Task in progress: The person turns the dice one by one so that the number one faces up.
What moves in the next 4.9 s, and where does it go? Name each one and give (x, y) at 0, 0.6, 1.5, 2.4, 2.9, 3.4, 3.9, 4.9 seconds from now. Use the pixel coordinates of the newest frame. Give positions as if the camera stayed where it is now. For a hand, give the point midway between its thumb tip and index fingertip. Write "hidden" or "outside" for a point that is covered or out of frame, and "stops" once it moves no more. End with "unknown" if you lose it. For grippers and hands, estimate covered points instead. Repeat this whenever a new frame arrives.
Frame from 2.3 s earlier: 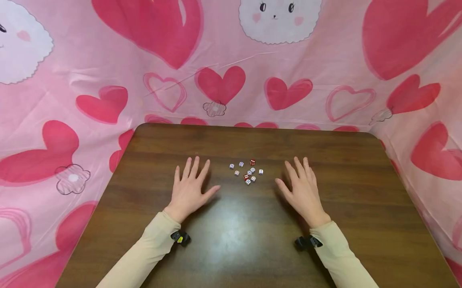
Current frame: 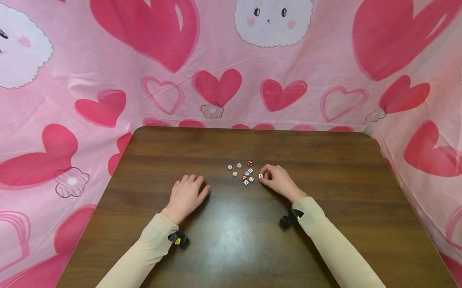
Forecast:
small white die: (261, 176) (260, 186) (257, 201) stops
left hand: (205, 186) (205, 187) (217, 191) (234, 174) (235, 175) (236, 177) (237, 181) (236, 183)
right hand: (260, 179) (260, 190) (258, 206) stops

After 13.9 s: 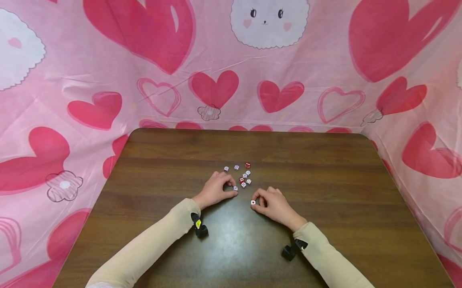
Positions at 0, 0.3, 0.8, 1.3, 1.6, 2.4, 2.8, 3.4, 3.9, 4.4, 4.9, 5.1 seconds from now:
small white die: (235, 188) (234, 189) (235, 189) (233, 190) (233, 190) (234, 190) (234, 191) (233, 192) (233, 192) (233, 192) (236, 198) (238, 199)
left hand: (236, 192) (236, 192) (237, 192) (238, 194) (238, 194) (236, 193) (235, 195) (235, 194) (235, 194) (234, 195) (237, 201) (239, 202)

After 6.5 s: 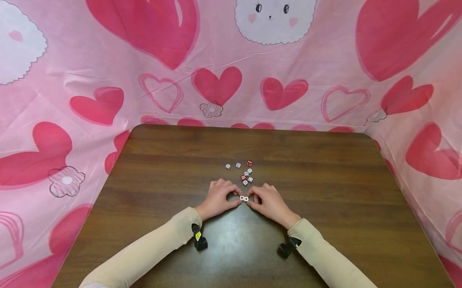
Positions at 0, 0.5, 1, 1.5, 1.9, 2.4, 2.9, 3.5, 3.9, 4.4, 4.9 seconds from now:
right hand: (247, 203) (246, 203) (254, 182) (249, 181) (250, 185) (249, 186) (249, 184) (249, 188) stops

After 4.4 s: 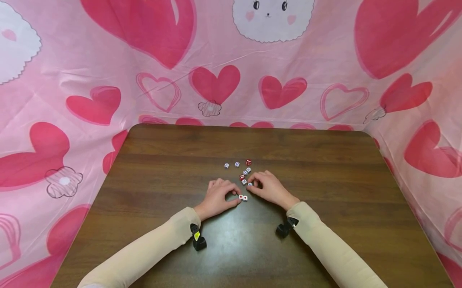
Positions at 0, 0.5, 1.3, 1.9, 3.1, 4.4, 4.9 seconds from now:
small white die: (245, 198) (245, 198) (245, 198) (245, 196) (245, 187) stops
small white die: (241, 197) (241, 197) (241, 198) (241, 195) (241, 188) stops
small white die: (250, 185) (250, 185) (250, 198) (250, 196) (249, 188) stops
left hand: (241, 200) (241, 200) (240, 201) (241, 199) (241, 190) (223, 165) (226, 167)
right hand: (248, 188) (248, 188) (250, 202) (247, 199) (248, 191) stops

